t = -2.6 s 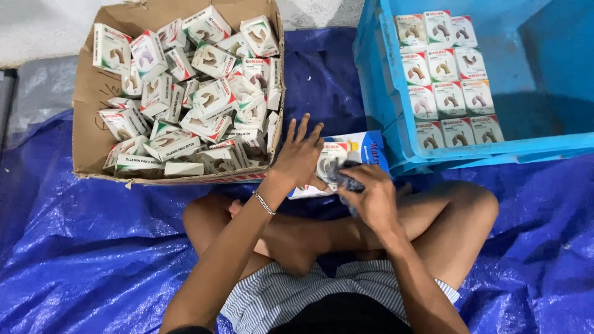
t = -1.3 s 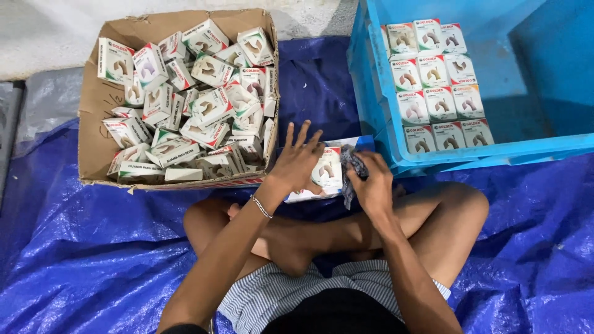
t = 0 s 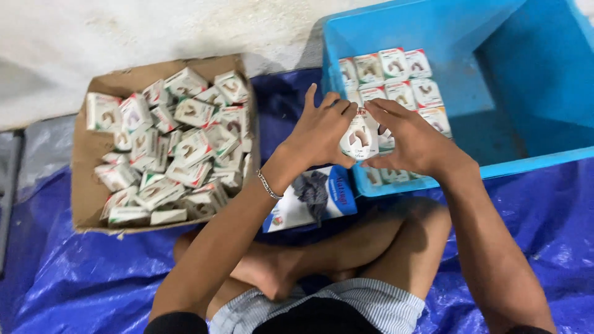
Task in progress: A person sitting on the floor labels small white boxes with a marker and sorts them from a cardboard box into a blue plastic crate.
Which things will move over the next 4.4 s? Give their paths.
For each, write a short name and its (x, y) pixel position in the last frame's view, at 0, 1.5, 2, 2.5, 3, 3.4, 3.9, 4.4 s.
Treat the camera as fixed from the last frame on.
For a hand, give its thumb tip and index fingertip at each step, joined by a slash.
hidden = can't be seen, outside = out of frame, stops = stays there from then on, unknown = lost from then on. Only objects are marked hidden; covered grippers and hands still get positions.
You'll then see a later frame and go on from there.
small white Golden box: (359, 136) (421, 60) stops
small white Golden box: (192, 148) (192, 148) (192, 148) (192, 148) (192, 148) (192, 148) (211, 145) (214, 151)
left hand: (350, 161)/(354, 108) (414, 67)/(413, 62) (414, 72)/(414, 60) (411, 76)/(410, 76) (380, 91)/(373, 96) (298, 111)/(289, 124) (202, 157)/(201, 137) (207, 173)/(197, 149)
right hand: (373, 166)/(366, 104) (428, 69)/(422, 56) (420, 75)/(417, 65) (416, 82)/(421, 72) (382, 93)/(379, 91) (297, 119)/(299, 120) (201, 158)/(187, 133) (212, 166)/(191, 140)

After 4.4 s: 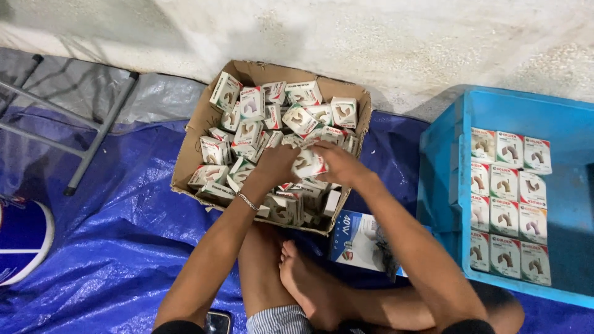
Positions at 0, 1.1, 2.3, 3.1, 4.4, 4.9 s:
small white Golden box: (309, 163) (361, 235) (371, 236) (369, 241) stops
dark grey-blue cloth: (387, 250) hidden (375, 255) (395, 239) (376, 233) (387, 238)
left hand: (298, 182)/(297, 157) (347, 255)/(359, 219) (360, 259)/(368, 221) (361, 263)/(369, 223) stops
right hand: (319, 183)/(309, 151) (371, 271)/(375, 215) (377, 270)/(375, 264) (386, 246)/(387, 240) (374, 238)/(376, 234) (384, 238)/(384, 233)

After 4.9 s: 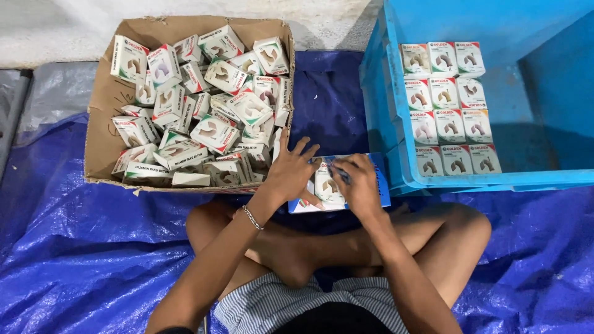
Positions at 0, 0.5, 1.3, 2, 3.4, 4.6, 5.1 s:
dark grey-blue cloth: (341, 173) (344, 177) (326, 176) (328, 178) (345, 201) (342, 194) (331, 181)
right hand: (333, 171)/(332, 165) (338, 176)/(338, 172) (316, 179)/(315, 174) (316, 191)/(314, 186) (331, 201)/(330, 196) (326, 203)/(327, 199) (318, 188)/(316, 182)

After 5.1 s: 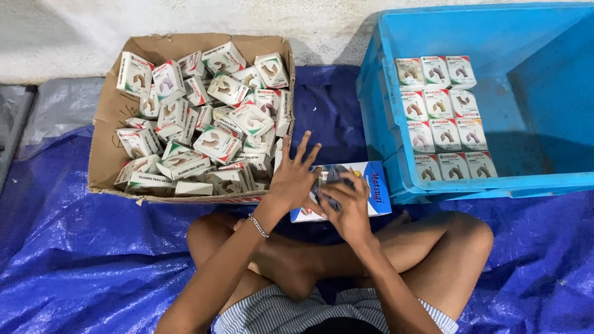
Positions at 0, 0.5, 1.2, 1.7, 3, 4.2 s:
dark grey-blue cloth: (333, 188) (344, 177) (338, 176) (354, 180) (360, 206) (360, 188)
right hand: (321, 195)/(319, 190) (332, 177)/(331, 172) (329, 179)/(325, 174) (343, 183)/(342, 178) (356, 198)/(359, 197) (356, 180)/(353, 182)

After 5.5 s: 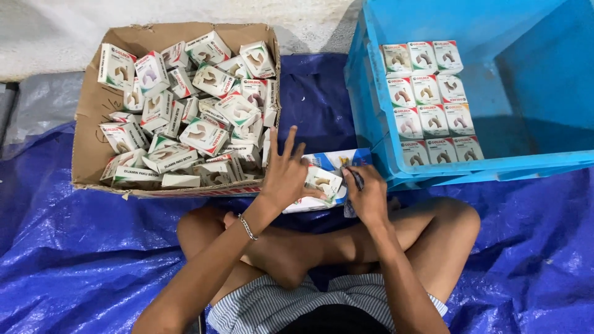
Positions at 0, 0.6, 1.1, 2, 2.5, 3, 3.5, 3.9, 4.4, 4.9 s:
dark grey-blue cloth: (354, 186) (347, 188) (347, 167) (351, 172) (347, 202) (344, 179) (354, 187) (344, 184) (345, 170) (343, 176)
left hand: (328, 201)/(302, 166) (326, 193)/(311, 159) (326, 192)/(311, 159) (323, 205)/(317, 158) (326, 203)/(315, 159) (325, 200)/(315, 157) (322, 200)/(317, 156) (316, 202)/(319, 158) (318, 202)/(319, 157) (313, 201)/(319, 157)
right hand: (345, 170)/(348, 169) (338, 173)/(340, 173) (338, 155)/(338, 153) (344, 157)/(341, 154) (338, 194)/(338, 189) (336, 164)/(337, 164) (344, 175)/(344, 171) (330, 183)/(323, 175) (335, 167)/(331, 164) (336, 177)/(329, 173)

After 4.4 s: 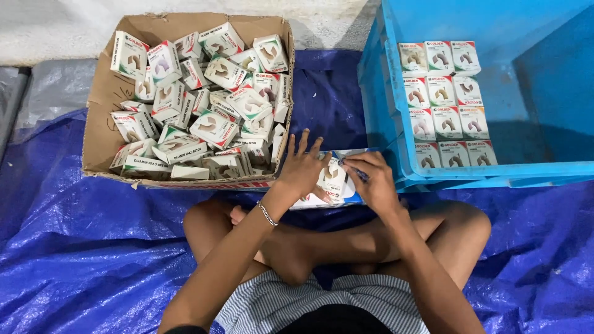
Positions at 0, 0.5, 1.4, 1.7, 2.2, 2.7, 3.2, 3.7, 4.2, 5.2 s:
dark grey-blue cloth: (355, 171) (354, 176) (331, 171) (342, 188) (340, 191) (333, 181) (339, 170) (348, 173) (354, 178) (343, 197)
right hand: (345, 167)/(341, 163) (346, 176)/(340, 172) (325, 179)/(325, 160) (335, 199)/(337, 179) (326, 194)/(337, 183) (320, 186)/(331, 176) (326, 173)/(337, 165) (336, 175)/(345, 168) (343, 175)/(351, 173) (332, 201)/(338, 196)

